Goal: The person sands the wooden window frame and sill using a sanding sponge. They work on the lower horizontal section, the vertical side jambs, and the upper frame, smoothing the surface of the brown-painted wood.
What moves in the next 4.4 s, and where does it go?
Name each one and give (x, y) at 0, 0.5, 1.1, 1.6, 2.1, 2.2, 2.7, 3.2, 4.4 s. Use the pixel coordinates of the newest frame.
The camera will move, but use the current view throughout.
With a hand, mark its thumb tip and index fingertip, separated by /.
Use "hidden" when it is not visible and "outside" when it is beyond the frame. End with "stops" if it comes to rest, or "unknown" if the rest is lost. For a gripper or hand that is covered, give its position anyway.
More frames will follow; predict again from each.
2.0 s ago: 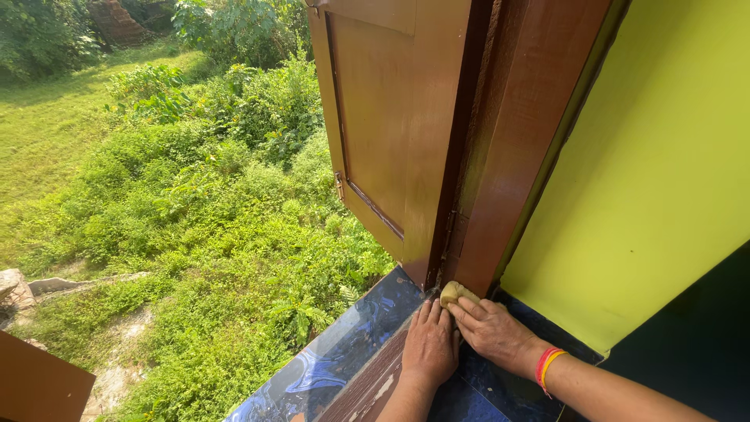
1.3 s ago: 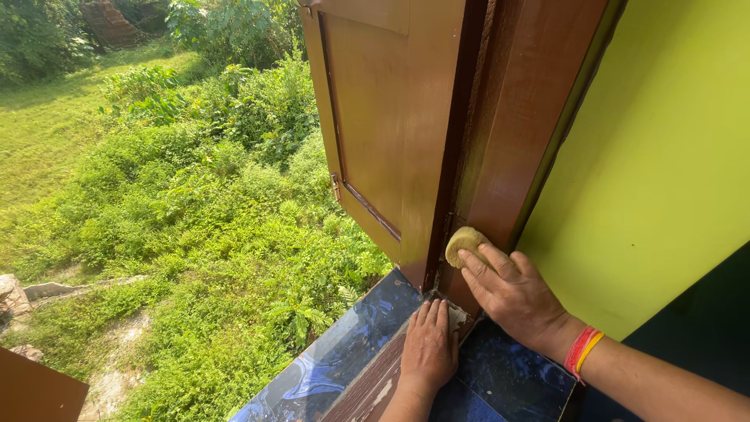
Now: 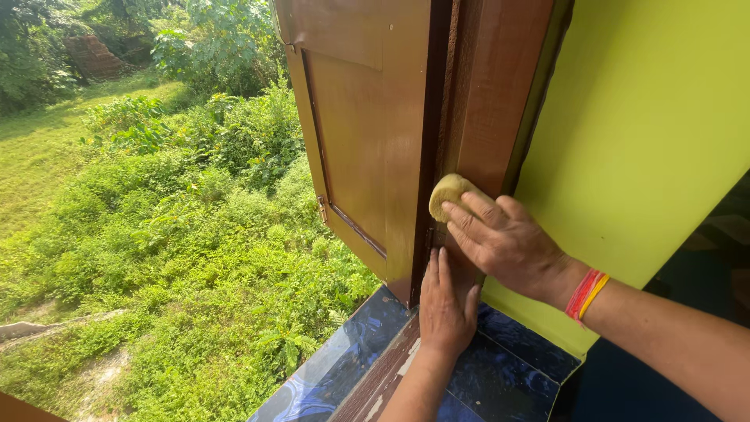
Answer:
round yellow sanding sponge: (449, 196) (457, 197) (479, 97) (474, 36) (480, 5) (484, 15) outside outside outside
left hand: (476, 289)/(440, 251) (490, 244)/(457, 208) (500, 246)/(452, 206) (510, 183)/(453, 144) (530, 121)/(463, 83) (534, 118)/(469, 83) (555, 50)/(480, 11) outside outside
right hand: (468, 244)/(455, 228) (471, 230)/(457, 214) (495, 158)/(482, 142) (493, 107)/(478, 90) (502, 68)/(481, 53) (512, 62)/(490, 45) outside outside outside

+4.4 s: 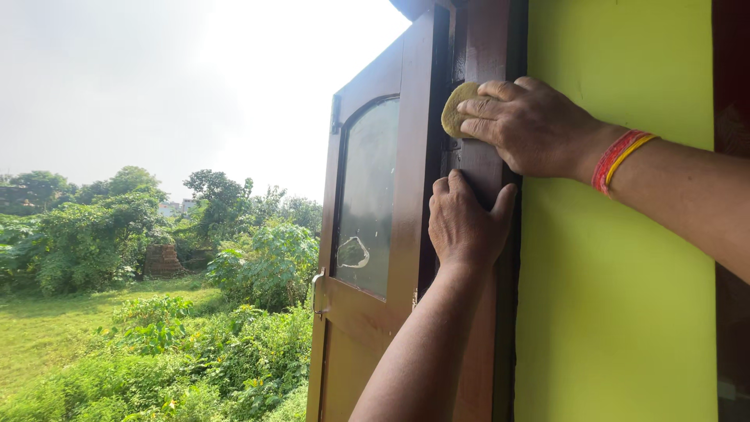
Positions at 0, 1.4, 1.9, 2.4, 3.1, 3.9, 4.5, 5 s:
round yellow sanding sponge: (461, 109) (451, 59) (454, 41) (445, 17) (448, 9) (431, 61) (436, 151) (446, 111)
left hand: (512, 191)/(458, 177) (489, 97)/(455, 105) (494, 82)/(453, 91) (495, 60)/(452, 76) (499, 76)/(451, 77) (497, 159)/(447, 125) (499, 241)/(453, 200) (503, 252)/(452, 207)
right hand: (489, 138)/(462, 128) (481, 81)/(454, 67) (481, 55)/(456, 46) (468, 31)/(448, 23) (475, 22)/(450, 14) (449, 80)/(429, 78) (460, 157)/(434, 151) (470, 140)/(445, 128)

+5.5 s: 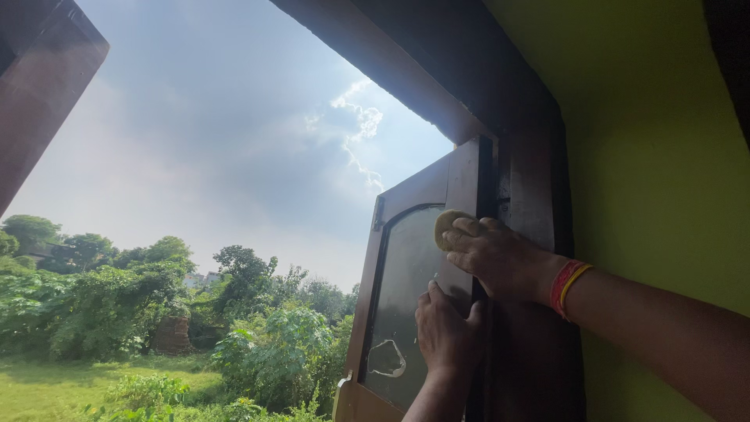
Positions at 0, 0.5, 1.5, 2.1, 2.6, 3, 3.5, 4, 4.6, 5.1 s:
round yellow sanding sponge: (451, 229) (451, 223) (420, 203) (231, 320) (245, 256) (268, 186) (246, 166) (286, 95) (258, 89) (254, 73)
brown window shutter with paint-speckled glass: (408, 311) (406, 301) (339, 303) (373, 272) (375, 269) (366, 245) (352, 227) (345, 218) (335, 213) (333, 213)
left hand: (483, 306)/(430, 287) (483, 312)/(455, 320) (214, 369)/(195, 369) (246, 367)/(232, 357) (246, 345)/(220, 341) (237, 281)/(193, 260) (247, 197)/(220, 219) (239, 191)/(215, 218) (240, 192)/(216, 218) (247, 192)/(222, 218)
right hand: (470, 256)/(445, 249) (473, 249)/(444, 229) (420, 239)/(407, 211) (257, 354)/(228, 332) (273, 291)/(245, 273) (290, 228)/(266, 198) (278, 194)/(248, 176) (298, 121)/(277, 93) (272, 110)/(254, 108) (270, 104)/(251, 106)

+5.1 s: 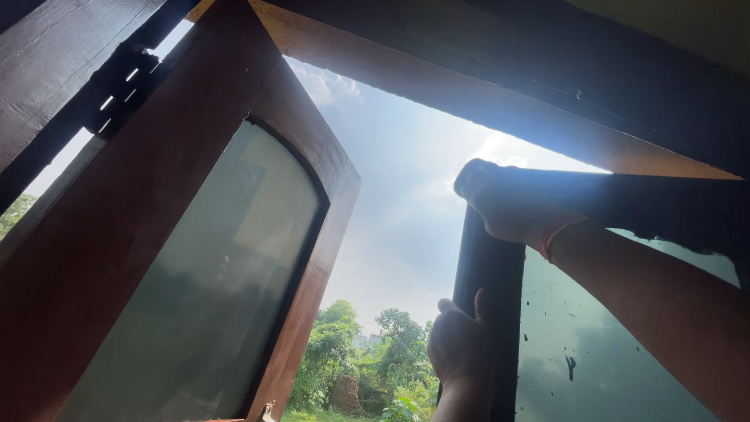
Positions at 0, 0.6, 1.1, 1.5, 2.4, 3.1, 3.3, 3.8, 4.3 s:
round yellow sanding sponge: (475, 177) (555, 158) (606, 171) (640, 178) (689, 193) (682, 186) outside (667, 176) (671, 179)
brown window shutter with paint-speckled glass: (609, 322) (610, 316) (611, 320) (624, 323) (582, 321) (604, 326) (608, 315) (615, 315) (622, 314)
left hand: (480, 291)/(453, 316) (479, 289)/(449, 314) (475, 291)/(448, 317) (513, 281)/(451, 264) (517, 260)/(463, 219) (513, 265)/(447, 231) (514, 262)/(452, 230) (523, 264)/(477, 222) (525, 263)/(486, 222)
right hand: (492, 202)/(471, 206) (558, 181)/(543, 163) (610, 203)/(595, 183) (649, 222)/(624, 182) (684, 236)/(685, 195) (673, 234)/(661, 189) (743, 240)/outside (658, 212)/(656, 171) (640, 210)/(643, 170)

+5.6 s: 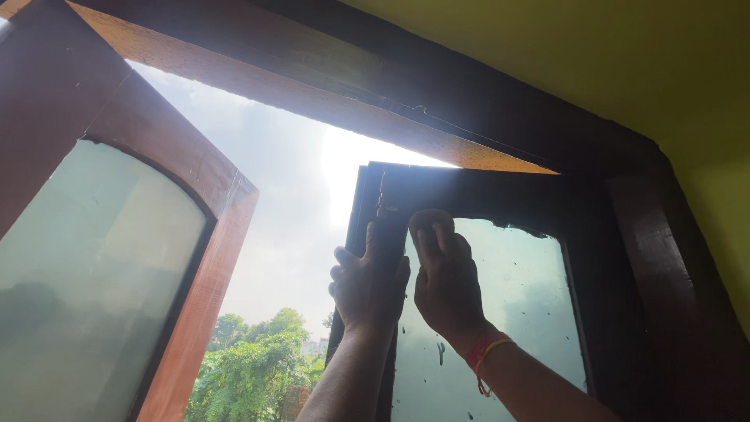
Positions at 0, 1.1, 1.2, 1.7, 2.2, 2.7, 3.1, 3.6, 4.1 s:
round yellow sanding sponge: (431, 225) (434, 250) (475, 255) (446, 267) (448, 290) (413, 332) (397, 368) (435, 378) (454, 413)
brown window shutter with paint-speckled glass: (492, 305) (495, 336) (482, 336) (474, 335) (483, 347) (466, 362) (471, 385) (496, 412) outside
left hand: (402, 260)/(369, 224) (418, 266)/(379, 234) (402, 265)/(371, 231) (392, 269)/(354, 229) (400, 310)/(333, 263) (379, 354)/(312, 312) (379, 382)/(312, 341) (394, 370)/(327, 328) outside/(341, 397)
right hand: (434, 266)/(432, 227) (433, 299)/(426, 251) (477, 303)/(468, 258) (453, 317)/(445, 272) (447, 344)/(440, 293) (419, 393)/(408, 342) outside/(405, 384) outside/(435, 388) outside

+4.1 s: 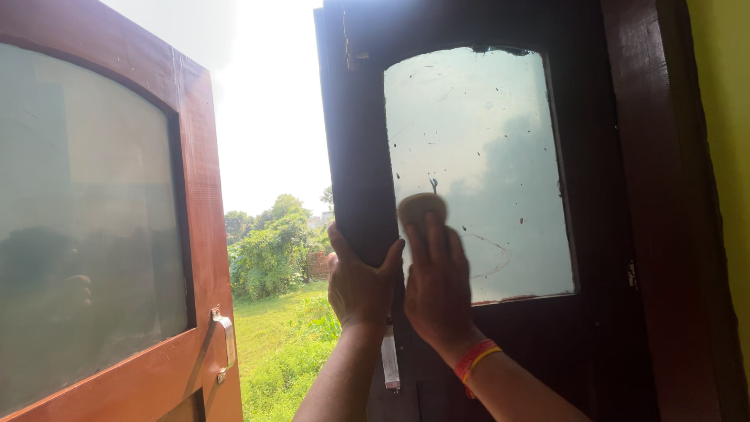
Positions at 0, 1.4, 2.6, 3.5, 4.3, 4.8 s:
round yellow sanding sponge: (422, 211) (493, 229) (443, 264) (444, 336) (608, 362) outside
brown window shutter with paint-speckled glass: (480, 229) (465, 241) (473, 250) (501, 292) (497, 305) (499, 318)
left hand: (402, 243)/(328, 221) (387, 261)/(335, 267) (373, 279)/(352, 285) (386, 360)/(366, 366) (387, 406)/(371, 414) outside
right hand: (418, 270)/(414, 226) (470, 278)/(476, 232) (463, 310)/(447, 292) (438, 400)/(431, 357) (571, 402)/(599, 358) outside

